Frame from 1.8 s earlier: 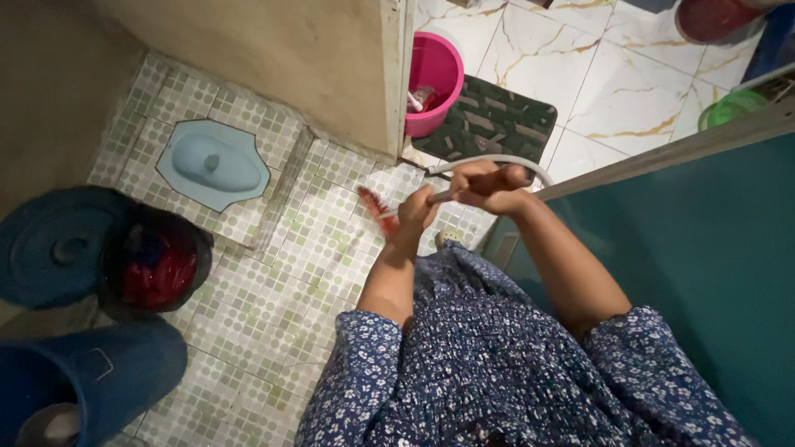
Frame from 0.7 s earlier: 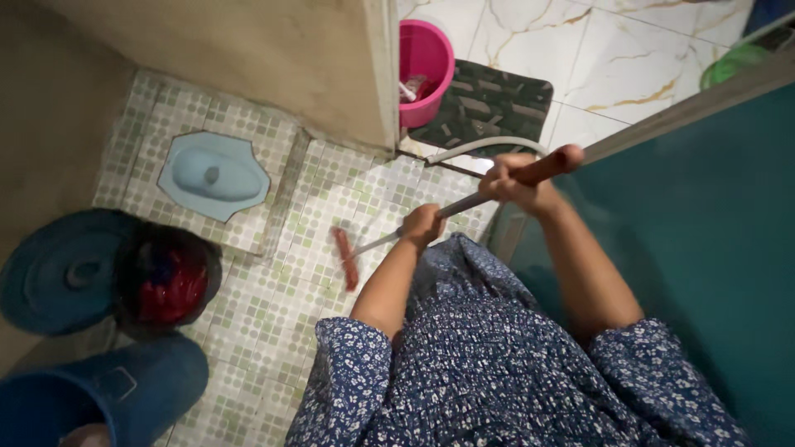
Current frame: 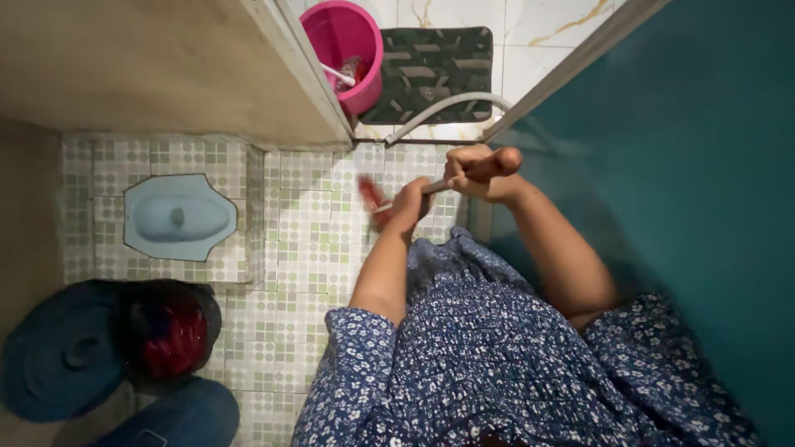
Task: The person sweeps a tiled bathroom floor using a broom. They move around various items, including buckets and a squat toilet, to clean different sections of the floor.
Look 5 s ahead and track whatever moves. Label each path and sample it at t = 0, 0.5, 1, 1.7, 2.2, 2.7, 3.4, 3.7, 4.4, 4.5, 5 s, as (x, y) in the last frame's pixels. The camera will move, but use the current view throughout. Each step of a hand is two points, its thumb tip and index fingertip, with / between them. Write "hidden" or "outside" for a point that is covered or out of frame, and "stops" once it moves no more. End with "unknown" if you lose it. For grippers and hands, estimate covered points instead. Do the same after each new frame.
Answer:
long-handled red broom: (429, 189) (468, 176) (421, 202) (350, 182) (312, 243) (232, 159) (229, 177) (217, 142) (201, 179) (181, 158) (205, 243)
left hand: (434, 189)/(431, 191) (475, 172)/(469, 169) (428, 200)/(420, 199) (364, 159)/(364, 159) (325, 232)/(323, 232) (254, 139)/(254, 136) (253, 170)/(249, 176) (234, 117)/(226, 120) (228, 175)/(228, 179) (219, 156)/(218, 155) (229, 231)/(229, 234)
right hand: (449, 183)/(468, 181) (486, 193)/(501, 195) (449, 201)/(463, 196) (336, 203)/(344, 193) (313, 211)/(315, 198) (209, 167)/(208, 148) (176, 122)/(177, 111) (186, 151)/(182, 146) (149, 116)/(143, 107) (114, 115)/(115, 103) (167, 219)/(160, 212)

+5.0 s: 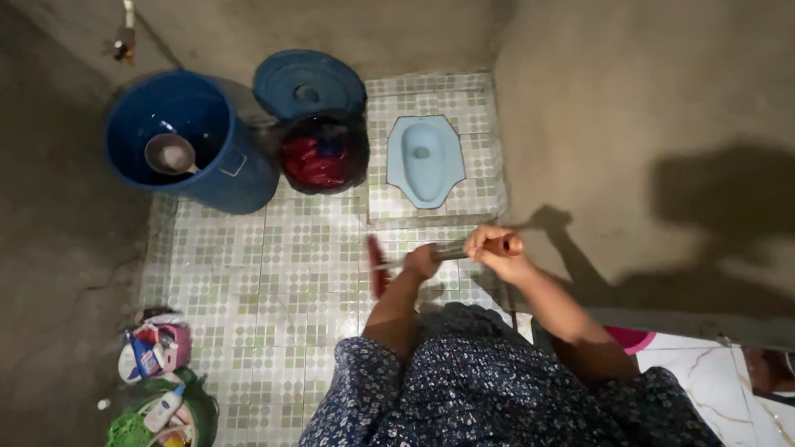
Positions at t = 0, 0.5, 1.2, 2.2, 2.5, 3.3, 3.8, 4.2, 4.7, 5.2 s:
long-handled red broom: (439, 256) (404, 218) (361, 171) (344, 114) (344, 160) (277, 162) (248, 114) (237, 148) (219, 131) (214, 170)
left hand: (442, 257)/(438, 254) (413, 219)/(410, 218) (376, 177)/(367, 177) (357, 132)/(352, 131) (348, 170)/(339, 173) (292, 160)/(285, 166) (273, 133)/(273, 132) (264, 154)/(256, 161) (252, 142)/(251, 145) (238, 177)/(232, 179)
right hand: (474, 255)/(482, 252) (424, 210)/(435, 207) (379, 138)/(384, 132) (343, 75)/(345, 67) (357, 120)/(359, 111) (269, 137)/(275, 131) (209, 60)/(222, 57) (213, 123)/(222, 118) (184, 65)/(197, 65) (202, 143)/(207, 138)

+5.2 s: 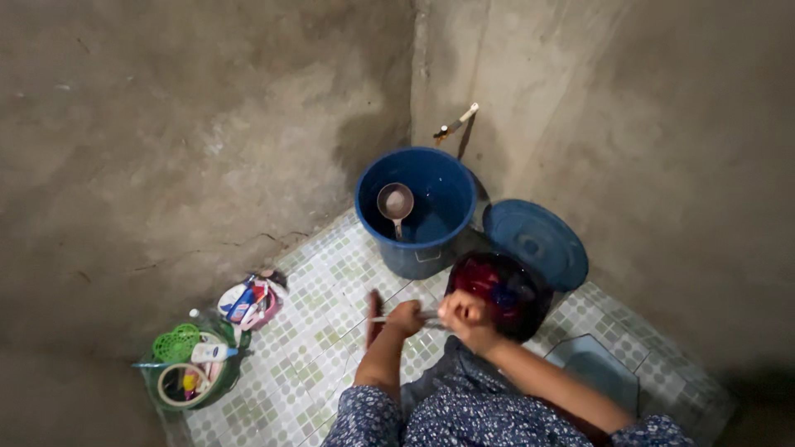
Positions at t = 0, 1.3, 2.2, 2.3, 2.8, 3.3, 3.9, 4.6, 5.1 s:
long-handled red broom: (422, 315) (421, 242) (410, 214) (410, 213) (371, 225) (359, 331) (351, 336) (369, 432) outside
left hand: (430, 318)/(424, 313) (429, 250)/(424, 253) (416, 228)/(410, 234) (418, 232)/(415, 234) (372, 228)/(368, 239) (358, 337)/(361, 343) (348, 322)/(337, 333) (374, 410)/(366, 413) (358, 438)/(353, 443)
right hand: (442, 315)/(449, 317) (445, 218)/(452, 222) (422, 173)/(433, 174) (411, 169)/(423, 169) (391, 204)/(396, 199) (343, 267)/(344, 258) (362, 334)/(358, 321) (379, 439)/(374, 423) outside

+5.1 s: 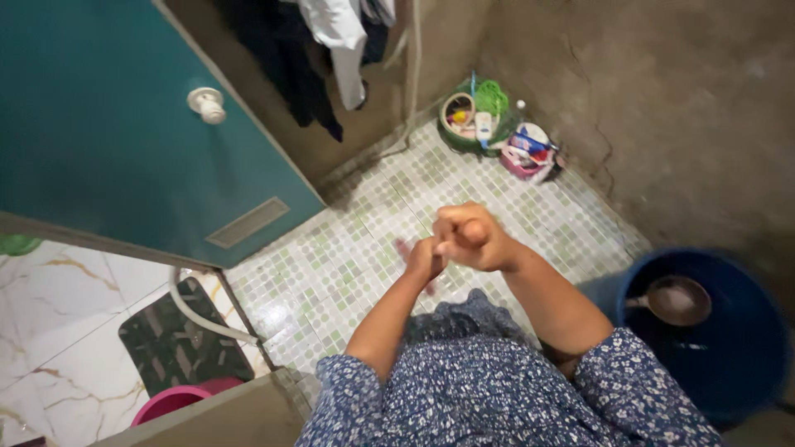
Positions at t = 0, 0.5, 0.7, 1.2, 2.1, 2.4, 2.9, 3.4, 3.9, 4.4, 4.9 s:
long-handled red broom: (439, 251) (414, 261) (431, 265) (432, 241) (422, 226) (375, 238) (381, 229) (325, 238) (367, 224) (347, 213) (394, 198)
left hand: (449, 250)/(445, 246) (423, 253)/(423, 258) (460, 243)/(463, 248) (431, 241)/(429, 242) (426, 228)/(424, 228) (384, 241)/(381, 242) (418, 224)/(417, 222) (344, 240)/(342, 242) (411, 212)/(414, 215) (359, 216)/(358, 217) (427, 175)/(427, 177)
right hand: (442, 251)/(455, 247) (424, 261)/(433, 260) (423, 274)/(432, 263) (482, 237)/(496, 230) (443, 220)/(455, 213) (393, 233)/(406, 228) (352, 231)/(358, 222) (330, 230)/(340, 226) (333, 231)/(341, 221) (367, 195)/(380, 189) (370, 199)/(378, 187)

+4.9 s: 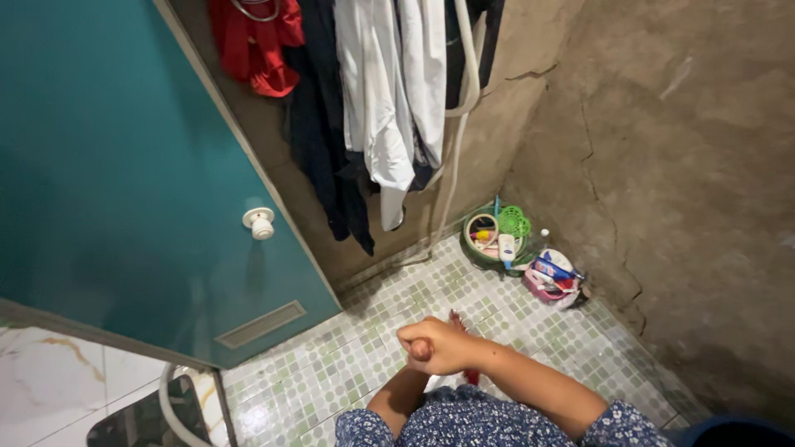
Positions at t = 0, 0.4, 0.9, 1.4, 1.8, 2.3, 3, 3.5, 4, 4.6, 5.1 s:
long-handled red broom: (432, 349) (383, 320) (378, 336) (354, 315) (363, 330) (388, 311) (434, 288) (417, 264) (451, 267) (410, 248) (426, 241)
left hand: (463, 319)/(463, 320) (392, 320)/(389, 320) (412, 329)/(412, 330) (374, 322)/(370, 324) (385, 340)/(385, 343) (405, 324)/(401, 326) (468, 305)/(470, 300) (423, 277)/(420, 279) (482, 287)/(483, 287) (416, 274)/(416, 274) (454, 277)/(455, 279)
right hand: (413, 359)/(423, 348) (399, 307)/(414, 305) (358, 333)/(367, 324) (349, 295)/(366, 292) (341, 323)/(355, 322) (366, 303)/(386, 305) (412, 270)/(425, 267) (435, 250)/(448, 255) (433, 233)/(446, 236) (412, 223)/(425, 230) (398, 201)/(410, 203)

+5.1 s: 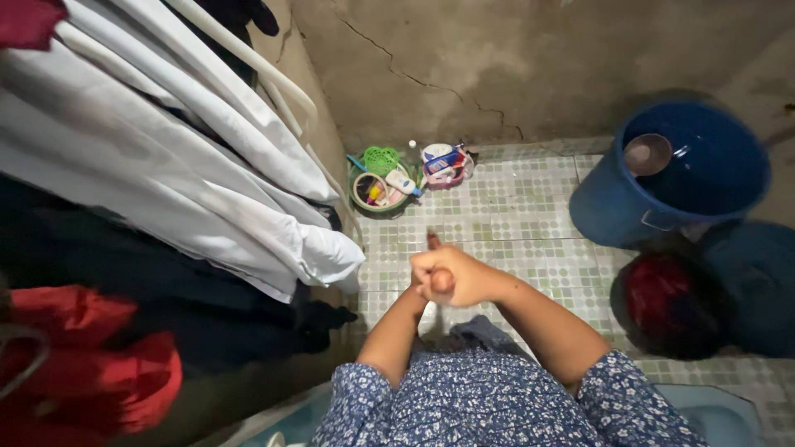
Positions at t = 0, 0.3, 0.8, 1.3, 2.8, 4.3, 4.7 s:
long-handled red broom: (437, 276) (414, 288) (449, 255) (425, 217) (479, 188) (463, 204) (493, 191)
left hand: (459, 264)/(458, 263) (419, 286)/(416, 290) (468, 257)/(463, 259) (429, 225)/(423, 231) (489, 204)/(486, 204) (465, 222)/(464, 220) (495, 215)/(492, 215)
right hand: (427, 293)/(441, 283) (434, 279)/(454, 274) (450, 266)/(462, 253) (455, 203)/(471, 195) (491, 164)/(508, 155) (467, 197)/(482, 197) (500, 166)/(514, 172)

